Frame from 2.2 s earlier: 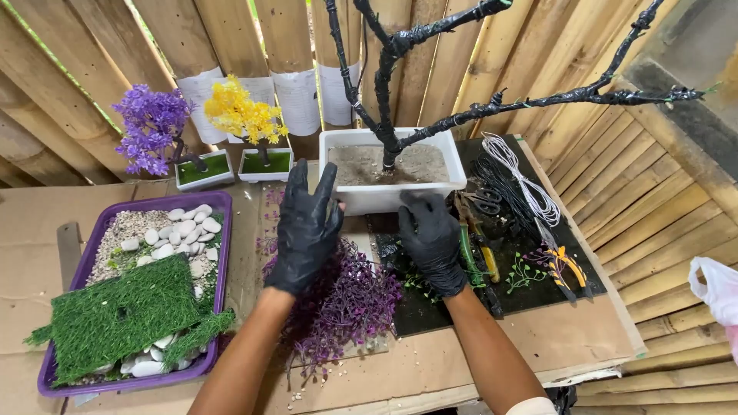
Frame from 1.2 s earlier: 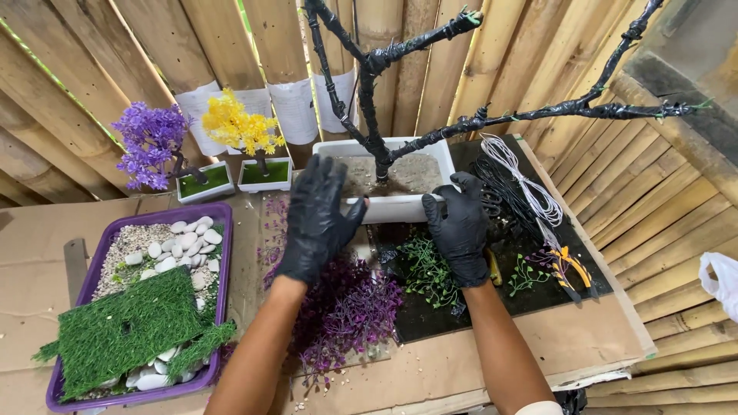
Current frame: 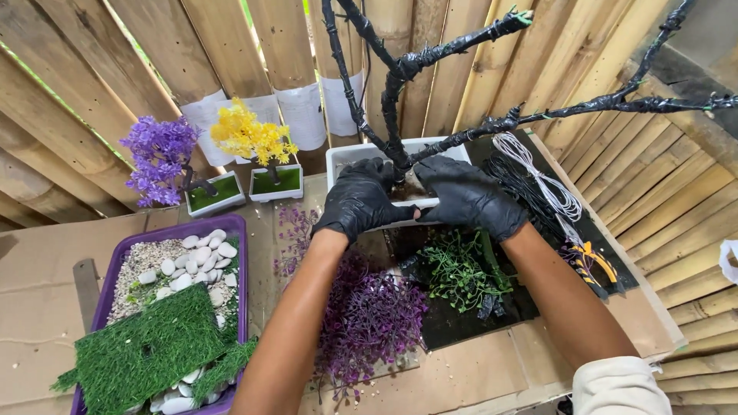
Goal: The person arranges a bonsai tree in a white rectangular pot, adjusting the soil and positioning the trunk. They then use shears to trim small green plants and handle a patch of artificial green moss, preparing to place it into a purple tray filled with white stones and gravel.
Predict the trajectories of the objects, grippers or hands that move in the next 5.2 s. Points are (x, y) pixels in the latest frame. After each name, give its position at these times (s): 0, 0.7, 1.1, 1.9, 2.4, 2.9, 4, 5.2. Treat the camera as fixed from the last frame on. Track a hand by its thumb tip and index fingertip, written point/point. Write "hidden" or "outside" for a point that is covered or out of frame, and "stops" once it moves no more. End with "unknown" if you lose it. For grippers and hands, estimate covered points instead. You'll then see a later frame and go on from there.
left hand: (420, 216)/(391, 176) (426, 216)/(392, 165) (408, 215)/(397, 182) (416, 210)/(406, 198) (419, 207)/(417, 189) (399, 205)/(394, 190) (393, 183)/(369, 173) (377, 178)/(372, 171)
right hand: (410, 218)/(414, 169) (413, 219)/(416, 173) (412, 220)/(409, 186) (411, 214)/(416, 192) (413, 214)/(411, 182) (419, 214)/(423, 199) (415, 213)/(419, 177) (404, 156)/(408, 154)

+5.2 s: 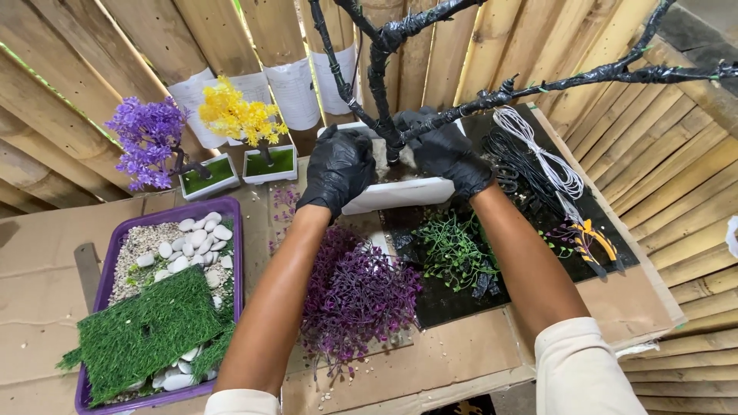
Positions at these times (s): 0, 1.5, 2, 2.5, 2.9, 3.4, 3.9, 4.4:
pile of purple artificial foliage: (360, 294) (360, 294) (363, 289) (341, 274) (344, 275) (347, 279) (345, 306) (344, 279)
bunch of green artificial sprigs: (455, 249) (455, 249) (455, 249) (455, 249) (455, 249) (446, 253) (451, 277) (451, 277)
left hand: (371, 157)/(366, 149) (384, 165)/(371, 169) (361, 277)/(344, 231) (383, 328)/(368, 276) (366, 322)/(355, 279) (367, 319)/(352, 279) (336, 354)/(306, 309) (151, 327)/(80, 329)
right hand: (398, 134)/(403, 131) (417, 146)/(425, 149) (451, 116)/(446, 127) (380, 297)/(378, 274) (403, 259)/(408, 252) (449, 237)/(457, 226) (428, 275)/(432, 271) (342, 340)/(328, 310)

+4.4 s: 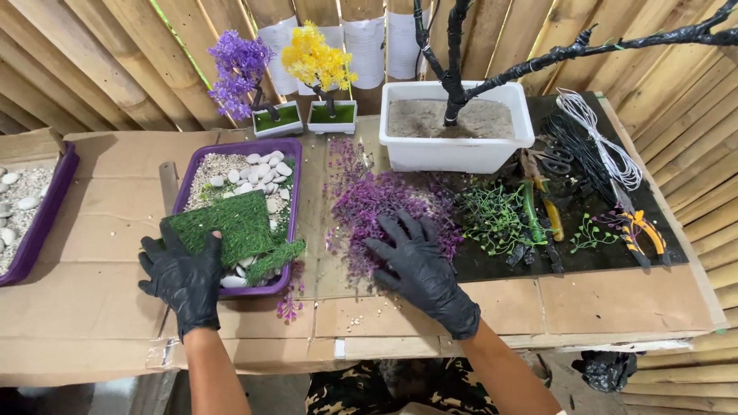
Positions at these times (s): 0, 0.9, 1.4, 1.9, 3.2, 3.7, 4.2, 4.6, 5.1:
pile of purple artificial foliage: (390, 217) (407, 216) (407, 216) (407, 216) (386, 210) (340, 181) (339, 174) (347, 175) (348, 172)
small purple sprig: (289, 300) (308, 281) (319, 270) hidden hidden hidden hidden hidden hidden
left hand: (220, 232)/(165, 223) (198, 242)/(161, 232) (199, 239)/(168, 234) (267, 296)/(265, 277) (276, 290)/(268, 274) (285, 274)/(280, 273) (303, 286)/(286, 264) (392, 252)/(401, 212) (389, 234)/(390, 197)
right hand: (377, 276)/(369, 246) (310, 293)/(307, 302) (339, 242)/(342, 244) (315, 302)/(287, 280) (385, 251)/(390, 204) (331, 203)/(345, 174) (356, 210)/(362, 171) (449, 252)/(452, 217) (548, 192)/(545, 184)

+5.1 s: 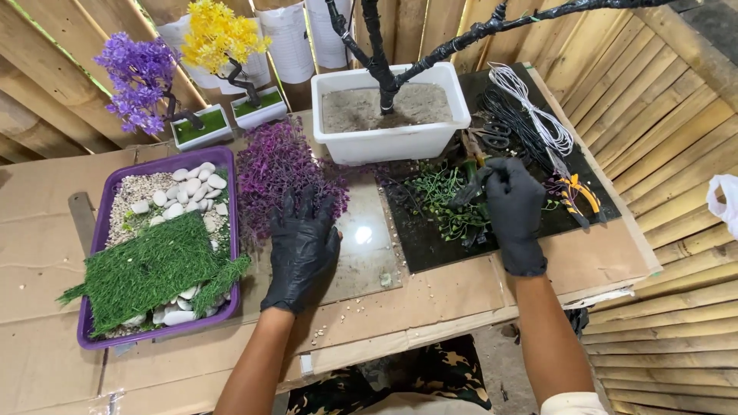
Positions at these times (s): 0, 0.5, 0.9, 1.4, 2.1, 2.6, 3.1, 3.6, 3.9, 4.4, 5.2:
bunch of green artificial sprigs: (445, 202) (445, 202) (458, 181) (446, 199) (467, 200) (467, 200) (487, 211) (479, 220) stops
small green sprig: hidden hidden hidden hidden hidden hidden hidden (442, 162) (384, 160) (397, 178) (401, 187)
left hand: (340, 237)/(335, 198) (359, 201)/(370, 177) (395, 182)/(385, 179) (291, 190)/(284, 187) (334, 214)/(345, 196) (404, 256)/(405, 243) (462, 195)/(476, 149) (436, 178)/(439, 157) (391, 157)/(388, 152) (406, 177)/(405, 165) (405, 189)/(410, 180)
right hand: (490, 171)/(486, 164) (418, 207)/(417, 183) (434, 196)/(426, 184) (451, 176)/(441, 164) (563, 88)/(564, 85) (503, 147)/(505, 93) (471, 189)/(493, 153) (508, 165)/(510, 157) (518, 130)/(521, 125) (528, 117)/(507, 111) (442, 211)/(451, 187)

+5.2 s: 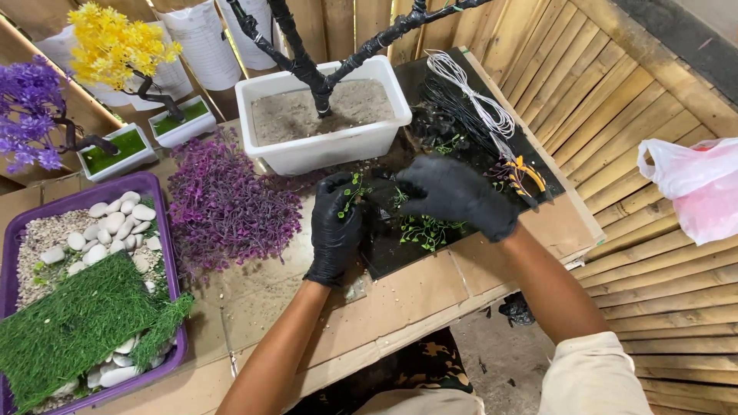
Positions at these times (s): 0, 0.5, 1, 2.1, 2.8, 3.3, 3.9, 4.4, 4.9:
small green sprig: (352, 194) (322, 185) (334, 189) (351, 190) (361, 198) (369, 200) stops
black scissors: hidden hidden hidden (490, 61) (440, 125) stops
left hand: (356, 195)/(360, 185) (330, 187)/(330, 182) (333, 193)/(342, 186) (353, 195)/(355, 186) (360, 198)/(362, 189) (368, 200)/(370, 193) (364, 209)/(376, 195) stops
right hand: (399, 211)/(404, 184) (420, 148)/(419, 141) (442, 58)/(443, 32) (520, 49)/(521, 62) (414, 259)/(423, 225) (438, 187)/(438, 186) (457, 129)/(449, 121) (423, 131)/(406, 127) (433, 106)/(430, 61)

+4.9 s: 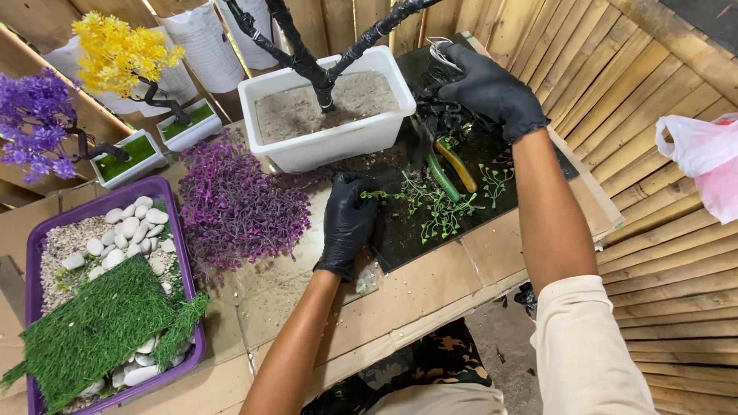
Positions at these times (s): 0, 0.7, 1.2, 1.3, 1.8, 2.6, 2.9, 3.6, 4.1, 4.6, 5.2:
green and yellow handled shears: (447, 167) (447, 167) (447, 167) (447, 167) (447, 167) (447, 167) (447, 167) (446, 150) (486, 141) (490, 140) (490, 146)
small green sprig: (378, 195) (381, 197) (379, 196) (380, 197) (380, 196) (380, 195) (380, 196) (401, 192) (395, 187) (393, 183) (386, 179)
left hand: (370, 200)/(380, 186) (375, 197)/(379, 185) (376, 197)/(378, 185) (377, 198)/(379, 186) (373, 199)/(380, 186) (371, 197)/(378, 186) (370, 199)/(381, 181) (394, 193)/(405, 175) (388, 189)/(398, 174) (380, 189)/(390, 173) (372, 187)/(381, 174)
right hand: (438, 92)/(433, 46) (405, 112)/(400, 96) (410, 142)/(421, 91) (413, 132)/(413, 98) (425, 65)/(412, 48) (413, 107)/(413, 100) (434, 100)/(427, 79) (434, 167)/(449, 160) (505, 157)/(514, 150) (492, 164)/(502, 160) (437, 172)/(420, 150)

